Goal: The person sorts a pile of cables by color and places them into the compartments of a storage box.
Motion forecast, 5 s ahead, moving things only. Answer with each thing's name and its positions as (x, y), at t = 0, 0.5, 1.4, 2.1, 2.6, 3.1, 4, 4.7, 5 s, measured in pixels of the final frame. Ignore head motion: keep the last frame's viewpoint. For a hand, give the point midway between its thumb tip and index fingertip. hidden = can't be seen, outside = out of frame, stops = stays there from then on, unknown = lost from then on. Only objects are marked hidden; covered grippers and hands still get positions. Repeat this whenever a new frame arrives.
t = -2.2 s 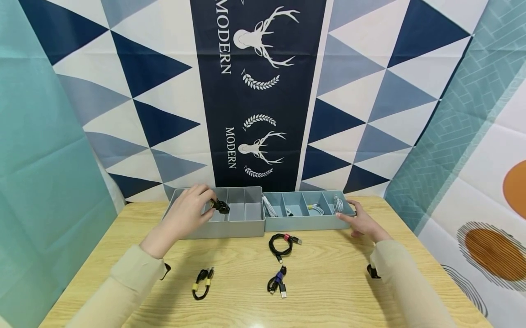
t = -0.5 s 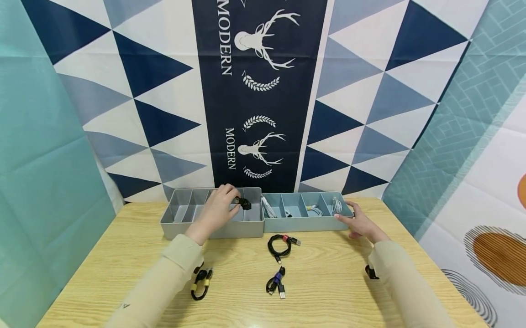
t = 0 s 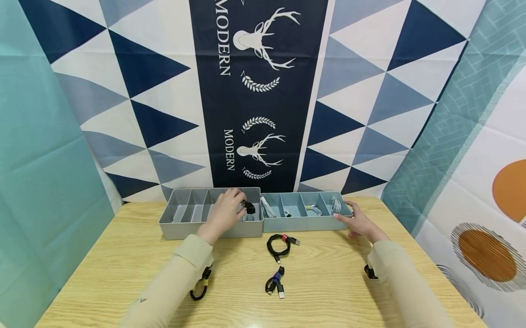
left hand: (254, 205) (258, 206) (257, 207) (256, 213) (256, 212) (255, 210) (241, 217) (223, 236) (217, 247)

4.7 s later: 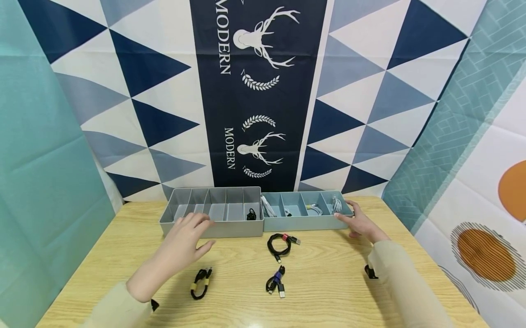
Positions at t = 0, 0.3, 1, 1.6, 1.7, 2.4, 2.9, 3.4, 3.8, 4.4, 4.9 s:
black cable with yellow ties: (201, 283) (201, 283) (201, 283) (201, 283) (201, 283) (204, 281) (205, 281) (207, 281) (207, 282) (207, 282) (209, 276)
left hand: (223, 233) (218, 245) (212, 270) (209, 283) (209, 283) (213, 284) (215, 278) (213, 280) (213, 284) (212, 283) (216, 277)

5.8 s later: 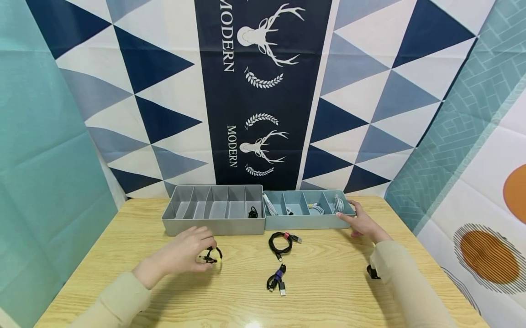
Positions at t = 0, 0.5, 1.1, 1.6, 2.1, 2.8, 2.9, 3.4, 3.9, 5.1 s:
black cable with yellow ties: (212, 255) (212, 241) (213, 226) (214, 214) (217, 207) (219, 201) (220, 200) (224, 200) (226, 200) (238, 213)
left hand: (221, 257) (222, 245) (222, 228) (223, 215) (226, 208) (229, 202) (230, 201) (234, 202) (238, 202) (244, 200)

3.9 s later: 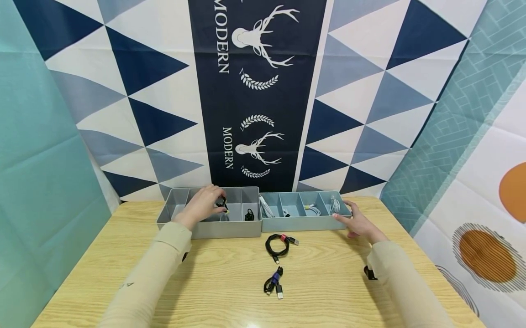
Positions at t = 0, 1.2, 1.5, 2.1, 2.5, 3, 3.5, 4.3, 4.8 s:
black cable with yellow ties: (222, 202) (234, 215) stops
left hand: (234, 204) (240, 202) (240, 202) (239, 205) (247, 209) (257, 223) (266, 239) (278, 265) (280, 282)

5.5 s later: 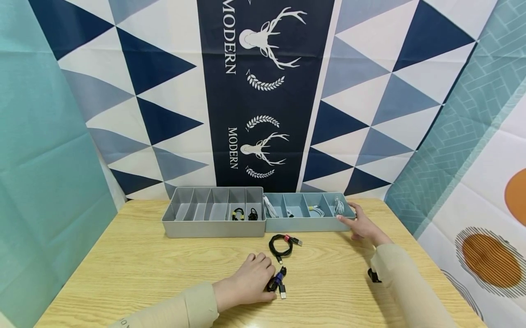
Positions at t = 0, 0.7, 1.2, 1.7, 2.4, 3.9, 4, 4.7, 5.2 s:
black cable with blue tie: (277, 282) (269, 280) (263, 274) (261, 269) (255, 260) (239, 224) (236, 221) (220, 204) (212, 195)
left hand: (282, 287) (271, 281) (268, 273) (266, 268) (261, 260) (245, 225) (242, 222) (227, 205) (218, 196)

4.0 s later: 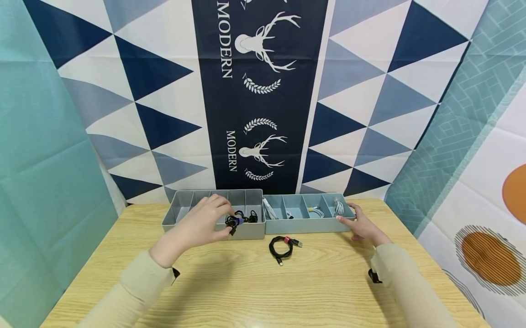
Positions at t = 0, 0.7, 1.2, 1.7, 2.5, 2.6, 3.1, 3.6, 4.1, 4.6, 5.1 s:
black cable with blue tie: (234, 222) (219, 206) (211, 198) (210, 198) (212, 201) (212, 202) (213, 205) (217, 208) (217, 209) (218, 213) (221, 217)
left hand: (241, 223) (225, 207) (217, 198) (217, 198) (220, 201) (219, 201) (220, 204) (225, 207) stops

